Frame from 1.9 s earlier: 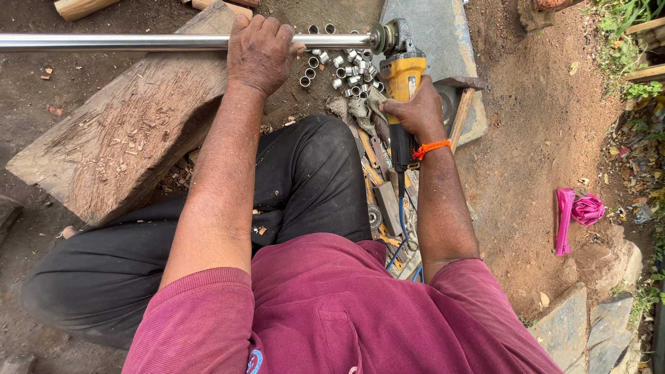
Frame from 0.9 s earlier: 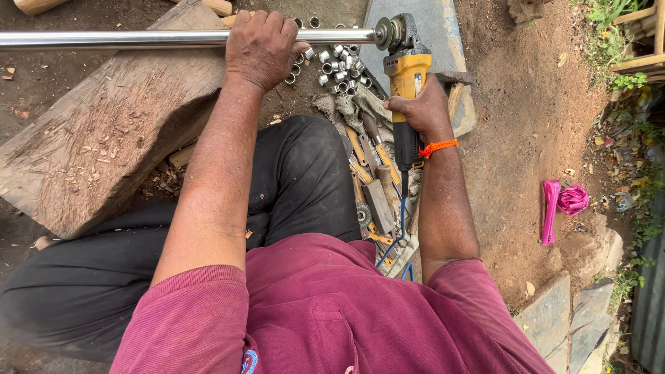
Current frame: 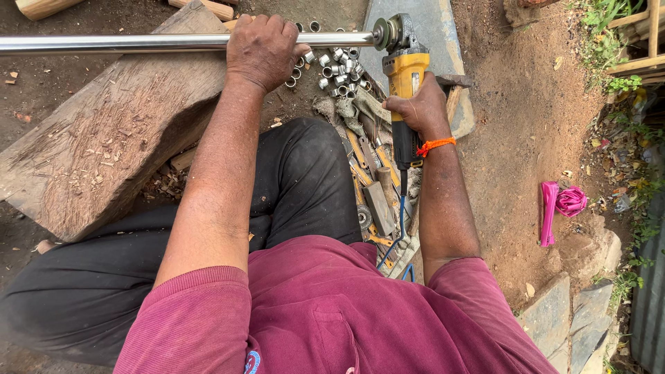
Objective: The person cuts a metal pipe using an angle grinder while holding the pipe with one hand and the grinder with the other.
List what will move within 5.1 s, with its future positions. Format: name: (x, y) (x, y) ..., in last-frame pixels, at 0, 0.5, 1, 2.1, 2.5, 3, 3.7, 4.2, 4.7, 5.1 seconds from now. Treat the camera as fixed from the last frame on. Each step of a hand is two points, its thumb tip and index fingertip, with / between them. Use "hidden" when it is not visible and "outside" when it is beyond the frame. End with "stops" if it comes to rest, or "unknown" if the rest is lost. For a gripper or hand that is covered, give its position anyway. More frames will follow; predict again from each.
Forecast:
yellow and black angle grinder: (405, 84) (403, 88) (404, 94) (402, 100) (403, 96) stops
left hand: (308, 48)/(285, 36) (304, 44)/(281, 33) (306, 45)/(284, 25) (308, 42)/(280, 51) (307, 46)/(284, 46) (306, 46)/(285, 49) (306, 57)/(286, 41) stops
right hand: (386, 105)/(413, 83) (384, 108)/(411, 87) (387, 114)/(412, 92) stops

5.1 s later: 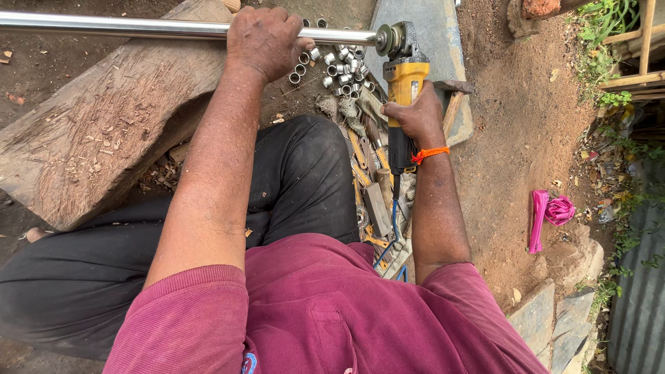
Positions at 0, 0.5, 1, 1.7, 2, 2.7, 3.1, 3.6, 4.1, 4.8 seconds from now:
long shiny metal pipe: (188, 30) (189, 29) (186, 26) (166, 22) (78, 1) (39, 9) (63, 6) (94, 15) (177, 23) (212, 37)
yellow and black angle grinder: (404, 89) (407, 96) (405, 87) (389, 111) (369, 123) (350, 128) (349, 125) (350, 127) (343, 129) (414, 128)
left hand: (312, 44)/(290, 30) (309, 43)/(292, 25) (302, 42)/(290, 25) (298, 38)/(285, 19) (274, 37)/outside (235, 40)/(216, 13) (236, 36)/(210, 3) (236, 35)/(208, 7) (223, 39)/(198, 9) (267, 54)/(241, 26)
right hand: (384, 109)/(412, 88) (388, 112)/(412, 90) (386, 105)/(407, 86) (376, 120)/(383, 103) (361, 133)/(354, 117) (337, 145)/(346, 121) (334, 141)/(345, 118) (334, 144)/(340, 116) (329, 147)/(347, 120) (397, 140)/(422, 125)

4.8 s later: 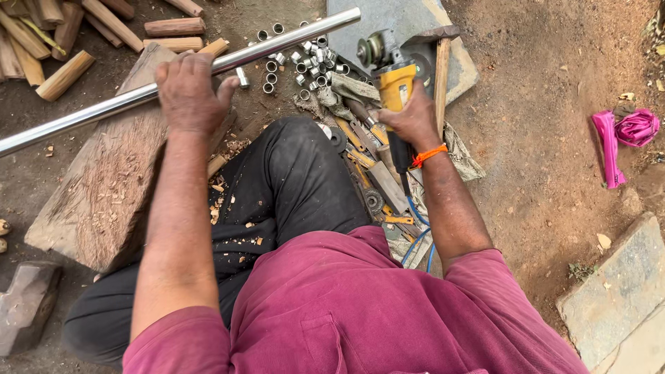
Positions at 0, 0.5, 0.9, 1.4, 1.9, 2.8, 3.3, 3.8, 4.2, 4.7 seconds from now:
long shiny metal pipe: (181, 82) (184, 85) (181, 86) (178, 86) (183, 78) (179, 74) stops
yellow and black angle grinder: (396, 96) (395, 81) (392, 74) (393, 67) (399, 63) (394, 50) stops
left hand: (232, 78)/(201, 63) (230, 79)/(202, 70) (231, 77)/(204, 70) (232, 75)/(206, 67) (233, 68)/(208, 63) (238, 63)/(211, 61) (236, 61)/(210, 55) (237, 59)/(212, 56) (235, 57)/(211, 50) (234, 55)/(210, 47)
right hand: (381, 114)/(404, 90) (380, 99)/(406, 74) (380, 96)/(406, 69) (379, 91)/(407, 63) (387, 86)/(406, 59) (379, 77)/(400, 48) stops

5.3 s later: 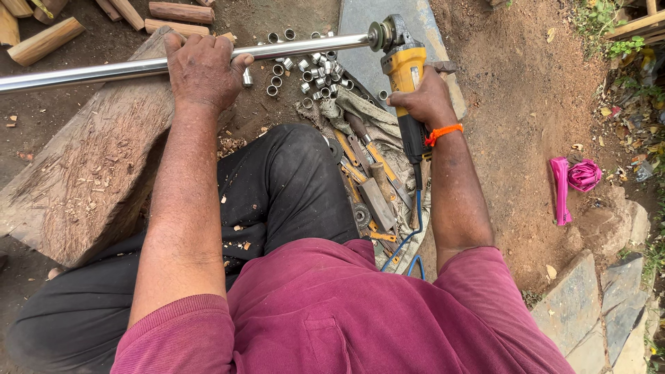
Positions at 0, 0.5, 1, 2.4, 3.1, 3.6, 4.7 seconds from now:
long shiny metal pipe: (185, 62) (175, 76) (181, 95) (184, 70) (170, 75) (28, 76) (172, 73)
yellow and black angle grinder: (405, 80) (413, 116) (411, 133) (391, 87) (386, 85) (394, 89) (381, 85)
left hand: (250, 54)/(223, 56) (235, 76)/(204, 56) (343, 338)/(360, 218) (277, 67)/(244, 60) (270, 67)/(240, 61) (276, 57)/(249, 48) (267, 67)/(239, 57)
right hand: (391, 102)/(412, 79) (397, 130)/(411, 107) (394, 146)/(407, 125) (375, 107)/(392, 85) (372, 107)/(393, 82) (375, 107)/(398, 85) (366, 107)/(384, 83)

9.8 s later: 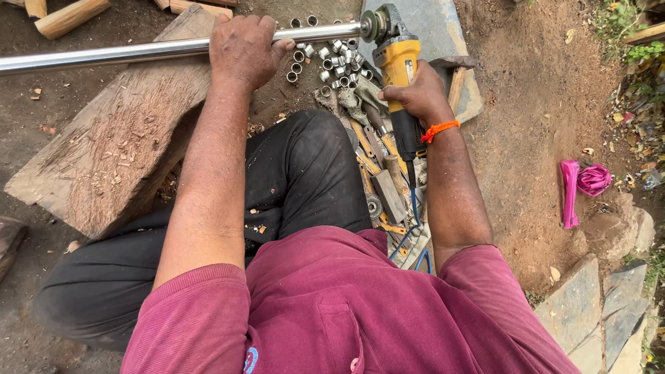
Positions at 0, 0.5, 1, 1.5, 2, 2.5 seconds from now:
long shiny metal pipe: (182, 48) (185, 49) (185, 49) (196, 45) (188, 45) (185, 43)
yellow and black angle grinder: (399, 73) (395, 70) (394, 71) (396, 86) (398, 84) (396, 72)
right hand: (383, 94)/(401, 72) (380, 93)/(403, 71) (379, 94)/(405, 71) (383, 109)/(403, 86) (380, 107)/(396, 84) (378, 93)/(395, 70)

